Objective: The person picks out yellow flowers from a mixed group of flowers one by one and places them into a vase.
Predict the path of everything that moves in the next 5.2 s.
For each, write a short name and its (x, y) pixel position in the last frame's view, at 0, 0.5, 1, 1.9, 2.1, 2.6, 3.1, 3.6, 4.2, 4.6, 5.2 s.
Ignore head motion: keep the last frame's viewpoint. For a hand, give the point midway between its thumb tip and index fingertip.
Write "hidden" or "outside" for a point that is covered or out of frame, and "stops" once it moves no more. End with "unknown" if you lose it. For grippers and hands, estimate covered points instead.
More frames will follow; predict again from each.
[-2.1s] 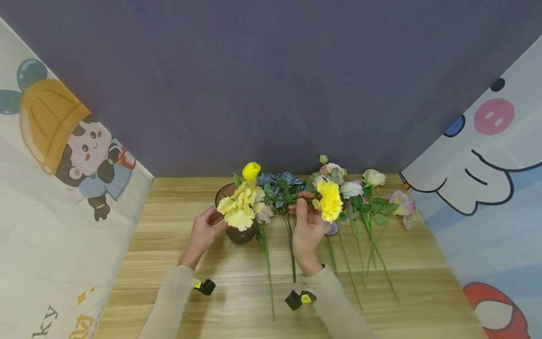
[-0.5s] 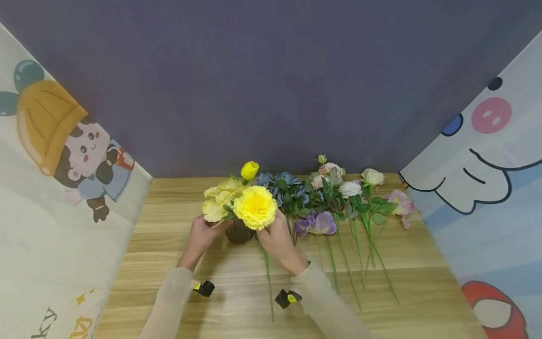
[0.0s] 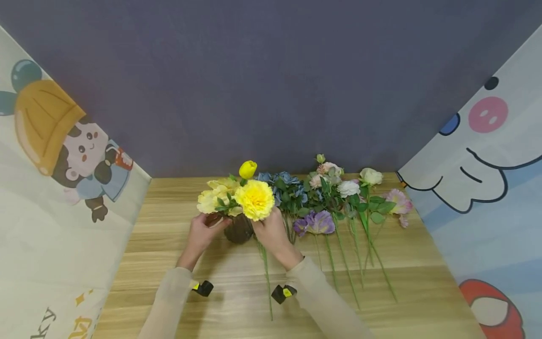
bright yellow ruffled flower: (255, 200) (251, 203) (246, 211) (248, 212) (255, 211) stops
right hand: (249, 207) (243, 210) (245, 212) (248, 215) (252, 216) (277, 221) (329, 226) (367, 232) (373, 239) (370, 245) (374, 247)

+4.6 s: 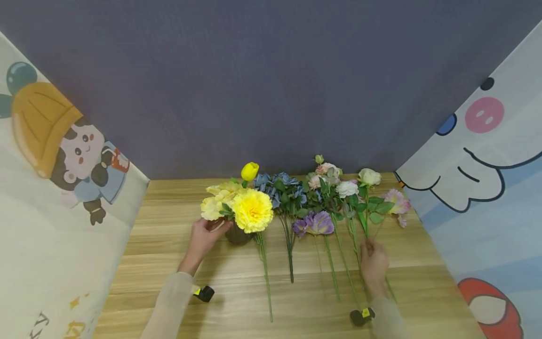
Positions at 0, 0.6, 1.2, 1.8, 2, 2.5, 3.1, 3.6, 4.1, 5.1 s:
pale yellow rose with pink center: (369, 177) (371, 178) (372, 176) (388, 146) (408, 145) (391, 155) (415, 151) (416, 155) (392, 181) (402, 203)
right hand: (369, 244) (373, 247) (376, 246) (378, 238) (375, 237) (368, 237) (365, 229) (369, 223) (347, 226) (311, 213)

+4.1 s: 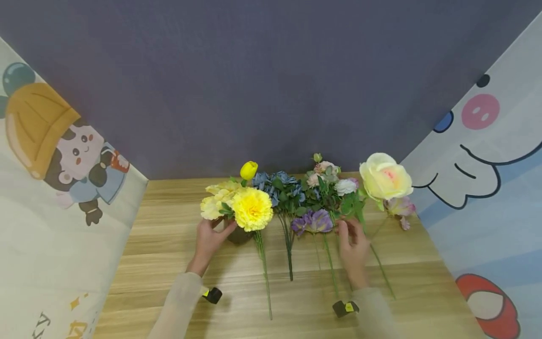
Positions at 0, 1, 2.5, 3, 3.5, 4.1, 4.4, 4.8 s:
pale yellow rose with pink center: (385, 178) (393, 200) (312, 153) (303, 159) (313, 153) (301, 156) (297, 160) (284, 170)
right hand: (344, 223) (308, 211) (265, 193) (259, 194) (274, 181) (283, 168) (278, 173) (269, 180)

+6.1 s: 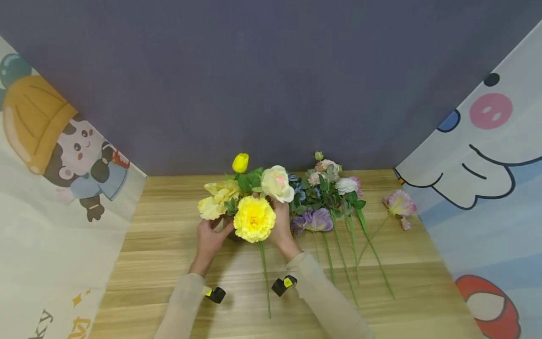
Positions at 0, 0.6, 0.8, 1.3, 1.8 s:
right hand: (259, 195) (261, 193) (260, 194) (265, 196) (272, 211)

